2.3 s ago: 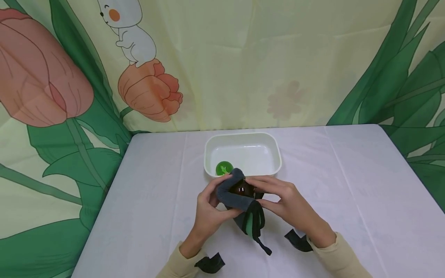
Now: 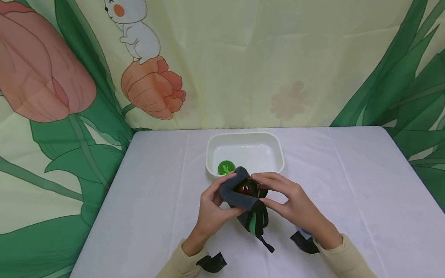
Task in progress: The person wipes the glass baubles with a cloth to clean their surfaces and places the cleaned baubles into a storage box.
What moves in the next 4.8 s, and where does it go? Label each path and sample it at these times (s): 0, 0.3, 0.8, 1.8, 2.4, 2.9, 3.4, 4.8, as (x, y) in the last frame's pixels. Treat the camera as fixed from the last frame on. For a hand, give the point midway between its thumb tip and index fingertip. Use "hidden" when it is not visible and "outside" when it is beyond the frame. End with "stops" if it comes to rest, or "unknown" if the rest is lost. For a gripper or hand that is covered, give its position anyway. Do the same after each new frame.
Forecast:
dark gray and green cloth: (245, 204) (244, 205) (243, 206) (242, 203) (234, 199) (227, 200) (226, 208) (225, 213)
red glass bauble: (247, 188) (244, 189) (244, 189) (243, 187) (242, 183) (244, 170) (245, 164) (246, 165)
left hand: (242, 191) (242, 191) (242, 193) (240, 190) (230, 187) (223, 192) (223, 201) (222, 205)
right hand: (258, 191) (255, 195) (254, 192) (254, 192) (251, 186) (249, 173) (248, 165) (249, 163)

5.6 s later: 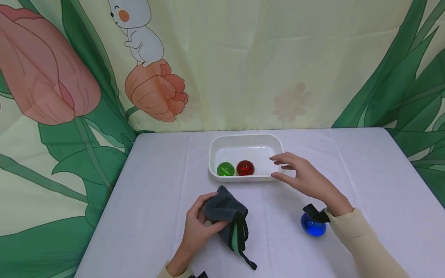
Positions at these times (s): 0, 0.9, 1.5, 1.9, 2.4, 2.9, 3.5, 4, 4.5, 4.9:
dark gray and green cloth: (227, 215) (228, 214) (228, 213) (228, 212) (227, 208) (229, 204) (237, 200) (246, 206) stops
blue glass bauble: (313, 225) (313, 225) (319, 223) (318, 218) (310, 213) (308, 204) (293, 194) (266, 196) (263, 193) (255, 193)
left hand: (225, 207) (225, 206) (225, 206) (225, 204) (224, 201) (226, 196) (235, 192) (247, 195) (251, 193) (245, 191)
right hand: (274, 170) (299, 212) (308, 225) (310, 224) (302, 219) (294, 206) (278, 191) (256, 189) (252, 188) (255, 188)

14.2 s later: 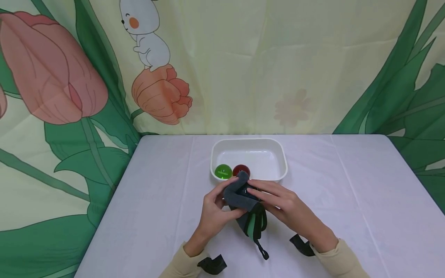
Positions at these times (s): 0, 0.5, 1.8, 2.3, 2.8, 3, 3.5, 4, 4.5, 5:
dark gray and green cloth: (245, 205) (245, 205) (246, 205) (245, 205) (245, 203) (244, 202) (235, 200) (236, 203) (235, 210) (242, 215)
blue glass bauble: (248, 192) (248, 191) (249, 192) (249, 191) (248, 189) (247, 187) (254, 174) (257, 167) (257, 169) (259, 170)
left hand: (244, 194) (243, 193) (244, 193) (243, 194) (243, 192) (241, 191) (231, 191) (232, 198) (229, 206) (231, 211)
right hand: (258, 200) (258, 196) (256, 197) (258, 195) (255, 196) (255, 193) (259, 178) (260, 168) stops

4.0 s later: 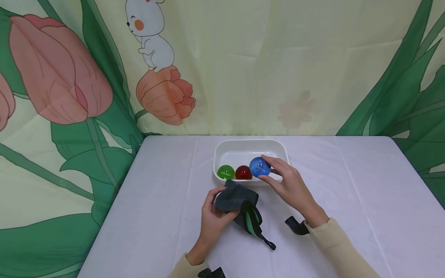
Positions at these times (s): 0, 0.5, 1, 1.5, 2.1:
dark gray and green cloth: (239, 204) (238, 210) (244, 216) stops
left hand: (235, 198) (232, 207) (234, 212) (232, 215) (229, 215)

